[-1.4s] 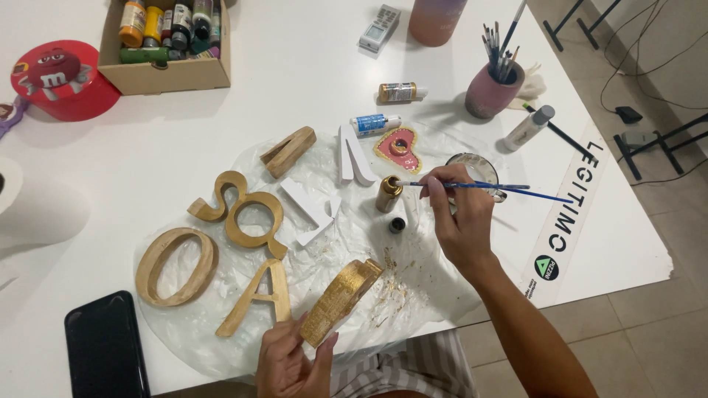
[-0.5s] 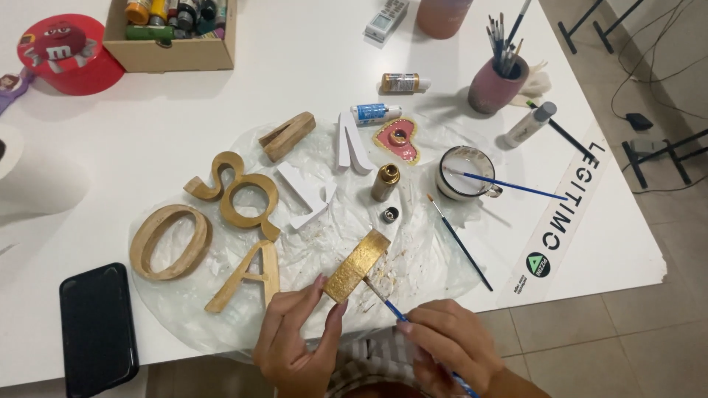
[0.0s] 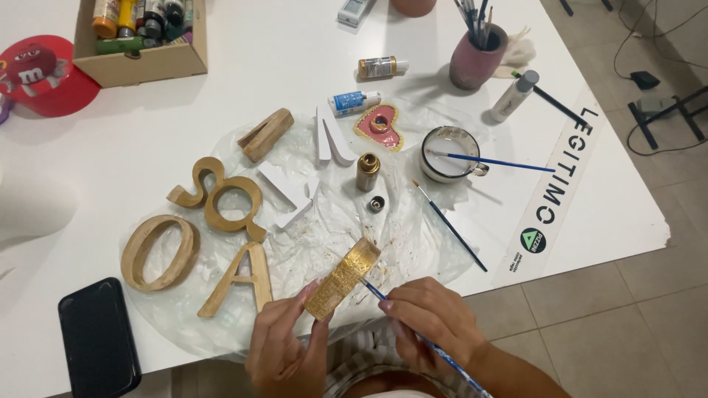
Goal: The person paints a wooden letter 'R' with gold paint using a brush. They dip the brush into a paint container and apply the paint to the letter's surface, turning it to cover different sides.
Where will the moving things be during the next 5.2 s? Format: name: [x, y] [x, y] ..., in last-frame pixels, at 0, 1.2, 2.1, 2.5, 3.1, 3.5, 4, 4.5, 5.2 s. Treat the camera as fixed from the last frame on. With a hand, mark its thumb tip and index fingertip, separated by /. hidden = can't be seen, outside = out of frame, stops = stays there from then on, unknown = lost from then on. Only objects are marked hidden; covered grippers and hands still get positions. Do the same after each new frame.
gold and white wooden letter R: [343, 279] [345, 277] [345, 282] [349, 280] [349, 269] [347, 263] [342, 261] [346, 260] [348, 262]
blue paintbrush with paint-flecked handle: [425, 339] [414, 343] [412, 350] [420, 344] [416, 339] [420, 337] [413, 338] [412, 335] [407, 335]
left hand: [324, 303]/[308, 294] [333, 298]/[313, 291] [332, 308]/[313, 291] [339, 304]/[315, 295] [337, 297]/[320, 290] [337, 296]/[317, 286] [336, 295]/[311, 285] [338, 293]/[315, 281] [340, 293]/[318, 286]
right hand: [396, 313]/[384, 305] [410, 335]/[391, 323] [391, 330]/[379, 321] [407, 332]/[396, 326] [400, 328]/[392, 309] [391, 318]/[391, 300] [382, 305]/[385, 295] [390, 334]/[389, 302] [384, 336]/[381, 301]

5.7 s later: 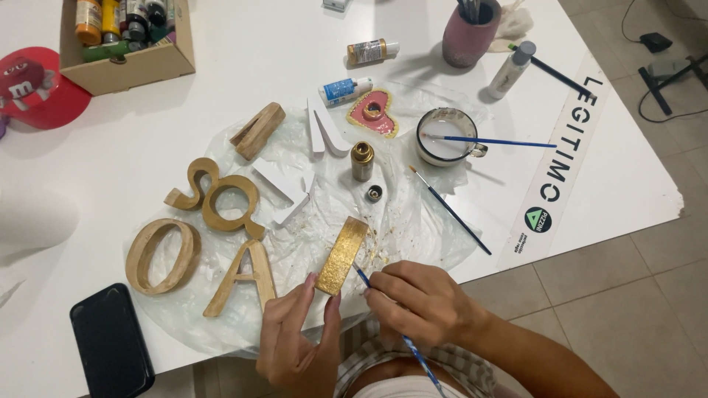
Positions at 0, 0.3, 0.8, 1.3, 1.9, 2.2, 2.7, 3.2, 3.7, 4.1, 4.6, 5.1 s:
gold and white wooden letter R: [342, 255] [342, 256] [343, 254] [343, 256] [342, 255] [342, 256] [340, 259] [336, 260] [326, 277] [364, 284] [384, 293] [377, 290]
blue paintbrush with paint-flecked handle: [398, 328] [402, 327] [409, 330] [412, 325] [401, 330] [408, 330] [412, 335] [443, 334] [536, 236] [451, 271] [434, 246] [436, 269]
left hand: [335, 287]/[313, 281] [336, 287]/[313, 280] [337, 287]/[314, 279] [335, 288]/[314, 280] [335, 287]/[311, 284] [335, 287]/[312, 280] [334, 290]/[310, 287] [332, 293]/[305, 287] [304, 293]/[302, 264] [335, 299]/[348, 264] [352, 306]/[370, 277] [345, 305]/[364, 279]
right hand: [375, 321]/[372, 295] [386, 309]/[377, 298] [376, 304]/[384, 295] [383, 290]/[387, 285] [376, 299]/[381, 306] [378, 308]/[381, 304] [389, 318]/[381, 310] [406, 306]/[392, 308] [537, 235]/[530, 233] [435, 266]/[423, 270] [420, 242]/[409, 246] [415, 266]/[409, 262]

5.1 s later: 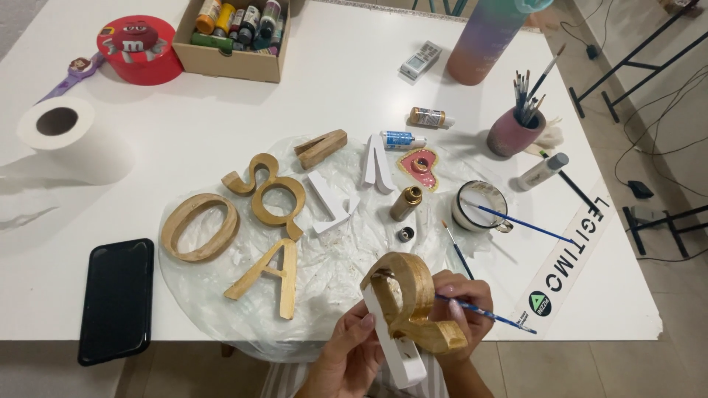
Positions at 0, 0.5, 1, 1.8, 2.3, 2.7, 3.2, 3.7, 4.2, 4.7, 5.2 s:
gold and white wooden letter R: [405, 314] [379, 288] [377, 274] [380, 290] [393, 312] [396, 313] stops
blue paintbrush with paint-flecked handle: [470, 307] [535, 250] [469, 193] [481, 259] [461, 311] [464, 317] [466, 319] [468, 311] [469, 312] [473, 315] [475, 317]
left hand: [374, 319]/[392, 301] [355, 303]/[354, 281] [359, 300]/[341, 285] [355, 305]/[352, 277] [363, 318]/[371, 294] [366, 320]/[375, 300] stops
right hand: [452, 299]/[446, 295] [516, 240]/[511, 234] [455, 190]/[449, 192] [473, 254]/[453, 255] [426, 313]/[425, 295] [432, 320]/[428, 300] [433, 326]/[431, 301] [441, 308]/[437, 299] [443, 303]/[439, 298] [443, 305]/[441, 299] [447, 300]/[441, 300]

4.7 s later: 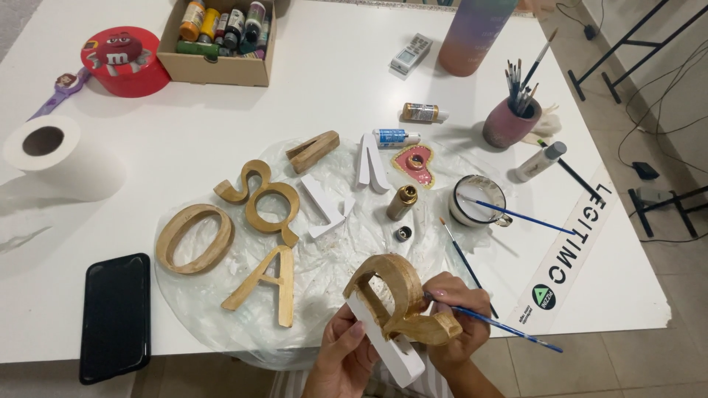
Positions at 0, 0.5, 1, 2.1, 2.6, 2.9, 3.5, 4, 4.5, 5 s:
gold and white wooden letter R: [395, 315] [396, 316] [395, 317] [368, 280] [393, 300] [393, 300] [393, 295] [388, 289] [396, 288] [401, 292]
blue paintbrush with paint-flecked handle: [470, 313] [473, 315] [474, 316] [530, 336] [454, 324] [456, 332] [451, 338] [475, 339] [525, 344] [513, 367]
left hand: [365, 321]/[376, 298] [365, 324]/[377, 300] [364, 323]/[376, 299] [340, 307]/[351, 277] [365, 328]/[376, 305] [365, 327]/[372, 310] [365, 322]/[375, 301] [362, 320]/[369, 288] [382, 327]/[353, 319] [385, 329]/[356, 319]
right hand: [440, 305]/[437, 298] [444, 299]/[438, 300] [445, 304]/[442, 299] [508, 312]/[506, 310] [437, 312]/[436, 312] [436, 314]/[437, 316] [432, 322]/[438, 322] [456, 317]/[463, 318] [495, 337]/[488, 330] [483, 343]/[479, 336]

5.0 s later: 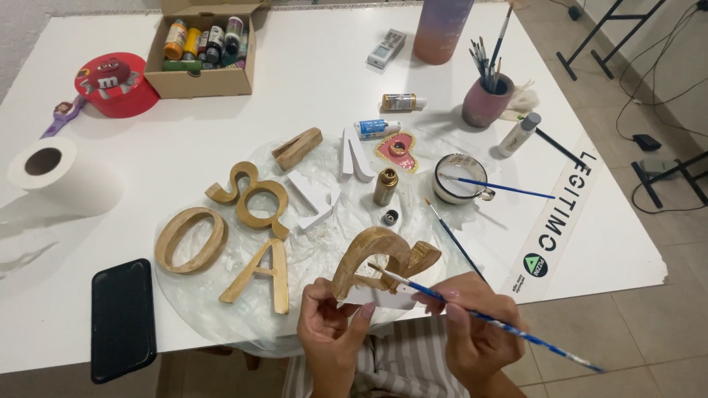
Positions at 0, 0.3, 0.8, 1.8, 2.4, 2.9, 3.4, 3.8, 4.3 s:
gold and white wooden letter R: [384, 269] [365, 252] [370, 251] [362, 249] stops
blue paintbrush with paint-flecked handle: [485, 318] [500, 327] [457, 308] [418, 301] [415, 301] [419, 303] [429, 304] [418, 309] [472, 204]
left hand: [371, 304]/[343, 298] [360, 288]/[336, 274] [366, 264]/[360, 238] [365, 263]/[366, 246] [364, 262]/[362, 251] [366, 263]/[363, 250] [365, 261]/[364, 252] stops
right hand: [455, 300]/[452, 295] [496, 316]/[489, 313] [428, 287]/[429, 278] [403, 285]/[393, 278] [399, 283]/[391, 276] [400, 281]/[393, 273] [418, 290]/[407, 283] [406, 289]/[397, 279] [452, 192]/[447, 187]

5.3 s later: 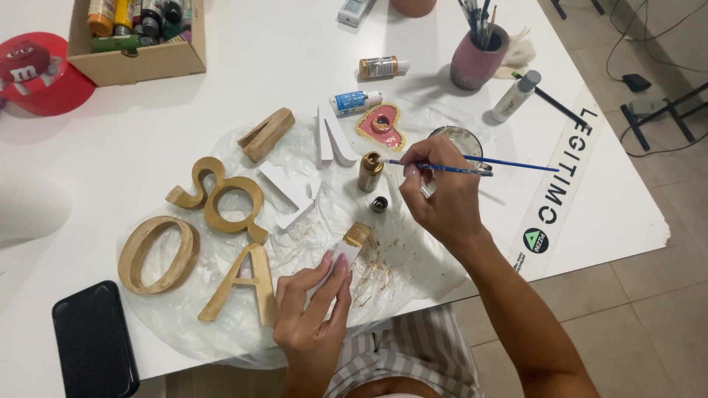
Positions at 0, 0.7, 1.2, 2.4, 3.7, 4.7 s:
blue paintbrush with paint-flecked handle: [436, 167] [491, 227] [414, 308] [417, 303] [425, 298] [403, 301]
right hand: [414, 167]/[407, 167] [466, 217]/[450, 207] [385, 285]/[389, 278] [391, 281]/[392, 279] [389, 277]/[392, 276] [385, 274]/[380, 266]

